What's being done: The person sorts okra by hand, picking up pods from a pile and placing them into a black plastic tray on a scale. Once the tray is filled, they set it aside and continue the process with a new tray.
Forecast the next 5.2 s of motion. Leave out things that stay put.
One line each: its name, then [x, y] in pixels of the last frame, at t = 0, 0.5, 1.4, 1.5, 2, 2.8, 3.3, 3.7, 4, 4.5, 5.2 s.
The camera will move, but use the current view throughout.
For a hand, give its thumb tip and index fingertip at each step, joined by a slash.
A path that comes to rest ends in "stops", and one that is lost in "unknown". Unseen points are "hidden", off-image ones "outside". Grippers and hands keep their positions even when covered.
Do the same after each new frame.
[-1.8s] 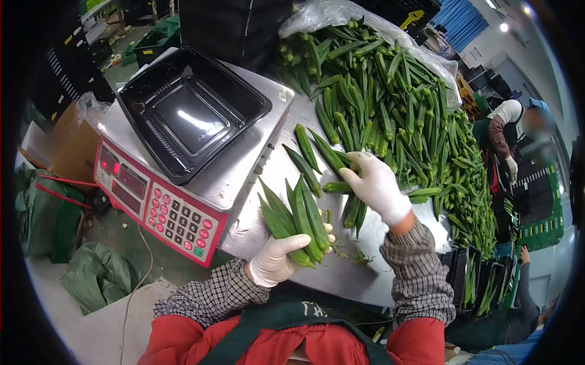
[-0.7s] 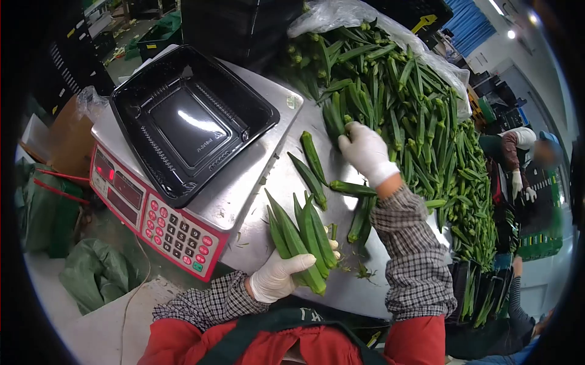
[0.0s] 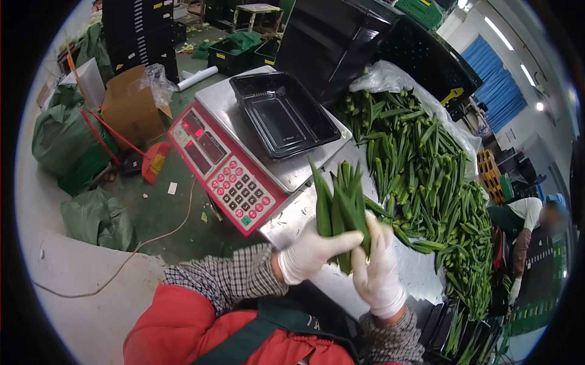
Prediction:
bunch of okra pods: [341, 215] [284, 110] [297, 123] [304, 125] [279, 116] stops
okra pod: [339, 194] [339, 194] [346, 199] [347, 204] [339, 226] [316, 226] [319, 228] [319, 231] [318, 227] [317, 197] [253, 191]
okra pod: [371, 205] [371, 205] [371, 205] [371, 205] [371, 205] [378, 200] [340, 217] [331, 219] [326, 223] [336, 188] hidden
curved okra pod: [347, 178] [347, 178] [347, 178] [347, 178] [347, 178] [347, 178] [347, 178] [368, 200] [376, 244] hidden hidden
left hand: [358, 234]/[361, 220] [298, 86]/[295, 99] [273, 132]/[302, 130] [286, 132]/[302, 125] [344, 238]/[346, 233] [332, 232]/[343, 234] [330, 237]/[343, 237] [334, 244]/[343, 242] [335, 250]/[345, 238] [342, 229]/[345, 205] [266, 192]/[284, 170]
right hand: [358, 250]/[372, 213] [319, 115]/[318, 111] [351, 217]/[353, 209] [351, 221]/[352, 217] [348, 250]/[347, 243] [394, 205]/[393, 203] [358, 182]/[365, 174] [385, 210]/[378, 209] [394, 232]/[389, 236] [320, 206]/[335, 160] [290, 193]/[292, 156]

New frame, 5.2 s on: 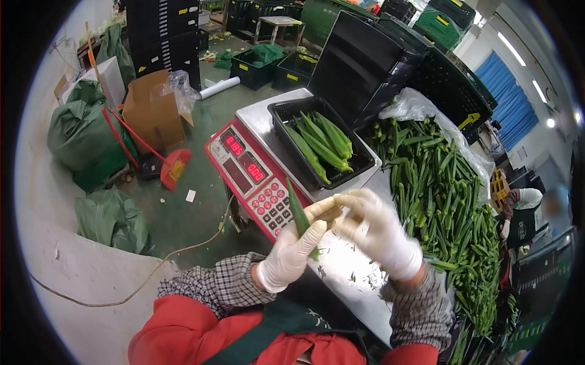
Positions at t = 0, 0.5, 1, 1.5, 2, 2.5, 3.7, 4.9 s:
black plastic tray: [320, 141] [320, 141] [320, 141] [337, 157] [432, 319] stops
bunch of okra pods: [320, 144] [320, 144] [320, 144] [342, 158] [431, 320] [435, 323] stops
okra pod: [300, 216] [328, 194] [307, 218] [340, 253] [398, 282] [392, 306] [399, 308] [384, 267]
left hand: [321, 221]/[332, 200] [320, 233]/[326, 201] [312, 226]/[328, 221] [341, 260]/[353, 254] [396, 290]/[400, 290] [380, 318]/[381, 315] [408, 144]/[411, 128] [385, 278]/[388, 268]
right hand: [340, 222]/[343, 189] [339, 230]/[337, 208] [355, 200]/[356, 209] [383, 181]/[374, 186] [420, 346]/[417, 346] [388, 317]/[399, 305] [392, 310]/[392, 306] [414, 281]/[415, 274]

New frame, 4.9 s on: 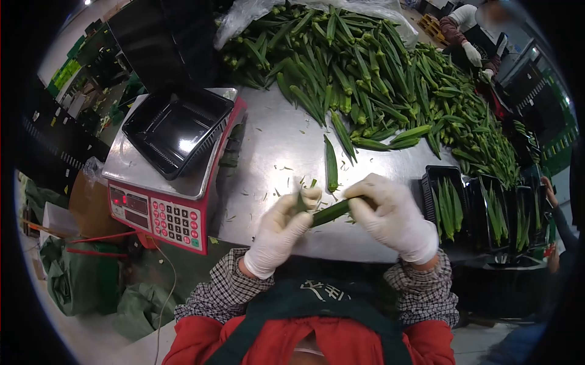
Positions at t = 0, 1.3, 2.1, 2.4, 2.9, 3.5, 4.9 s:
bunch of okra pods: hidden [279, 198] [279, 202] [279, 201] [282, 198] [281, 202] [293, 202]
left hand: [310, 216]/[312, 199] [283, 197]/[299, 195] [279, 201]/[297, 193] [278, 201]/[299, 195] [276, 202]/[295, 192] [283, 205]/[294, 184] [307, 209]/[306, 194]
right hand: [354, 197]/[348, 187] [302, 112]/[312, 84] [345, 142]/[344, 129] [311, 125]/[316, 109] [292, 241]/[283, 220] [365, 163]/[355, 168] [317, 214]/[316, 193]

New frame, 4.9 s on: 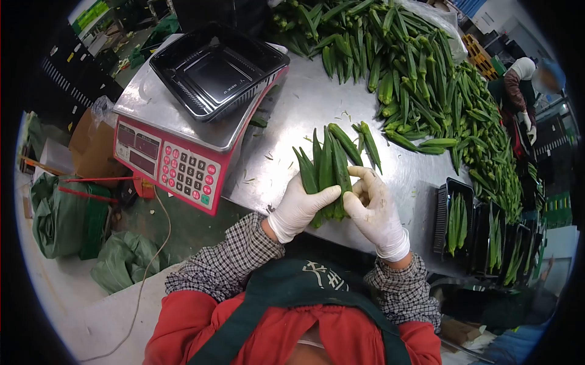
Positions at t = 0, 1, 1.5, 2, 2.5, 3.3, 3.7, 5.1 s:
bunch of okra pods: [324, 178] [343, 190] [343, 190] [347, 188] [348, 194] [356, 205] [333, 162] [219, 67]
left hand: [339, 189]/[338, 174] [367, 216]/[360, 193] [371, 211]/[363, 193] [372, 206]/[370, 192] [374, 199]/[372, 191] [385, 218]/[392, 213] [389, 185]/[387, 149] [325, 211]/[326, 189]
right hand: [346, 196]/[348, 174] [376, 198]/[374, 204] [385, 204]/[376, 196] [371, 219]/[380, 195] [373, 221]/[375, 202] [399, 231]/[388, 216] [433, 303]/[436, 293] [429, 56]/[438, 61]

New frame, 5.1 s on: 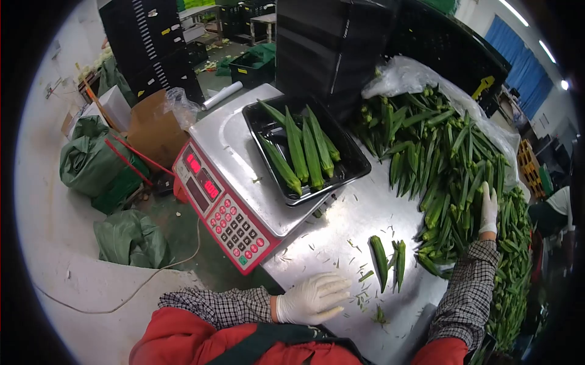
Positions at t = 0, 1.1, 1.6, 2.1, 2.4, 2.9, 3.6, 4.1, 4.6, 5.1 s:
bunch of okra pods: [301, 148] [304, 148] [311, 158] stops
small bunch of okra pods: hidden [436, 308] [439, 322] [317, 267] [326, 281] [331, 264] [333, 262] [299, 261] [308, 154] [308, 154]
left hand: [339, 309]/[348, 294] [266, 115]/[280, 107] [344, 210]/[340, 210] [323, 256]/[337, 259] [333, 258]/[351, 269] [335, 252]/[349, 251] [342, 257]/[351, 241] [340, 322]/[360, 228] [299, 113]/[334, 69] [289, 113]/[301, 98]
right hand: [484, 184]/[490, 188] [441, 291]/[445, 278] [461, 323]/[460, 291] [391, 284]/[421, 263] [394, 280]/[407, 262] [389, 253]/[401, 235] [446, 186]/[452, 175] [411, 300]/[419, 263] [421, 299]/[417, 284] [396, 279]/[390, 267]

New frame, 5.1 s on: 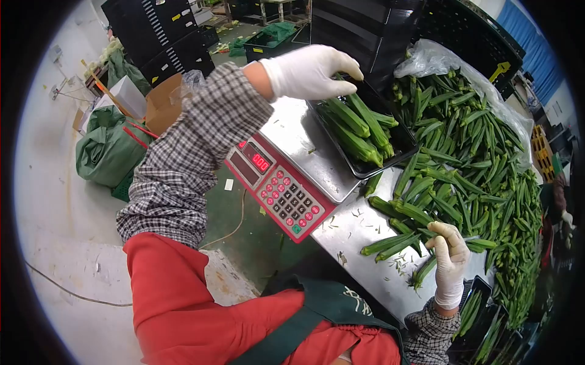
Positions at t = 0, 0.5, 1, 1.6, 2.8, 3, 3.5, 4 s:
black plastic tray: [362, 126] [362, 126] [362, 126] [362, 126] [362, 126] [362, 126] [375, 148] [440, 239]
bunch of okra pods: [361, 130] [361, 130] [361, 130] [361, 130] [361, 130] [361, 130] [376, 150] [438, 243]
small bunch of okra pods: [356, 123] [356, 123] [356, 123] [356, 123] [356, 123] [356, 123] [384, 150] [446, 245]
okra pod: hidden hidden [350, 118] [381, 40] [427, 177] [444, 199] hidden hidden
left hand: [350, 90]/[357, 77] [373, 118]/[378, 116] [373, 82]/[384, 76] [368, 46]/[378, 35] [412, 244]/[422, 234] [398, 212]/[419, 206] [337, 98]/[341, 94] [424, 200]/[427, 190]
right hand: [437, 239]/[432, 228] [431, 243]/[428, 233] [436, 244]/[432, 236] [435, 243]/[431, 235] [451, 215]/[421, 192] [446, 214]/[446, 198] [410, 193]/[400, 201] [443, 296]/[440, 293]

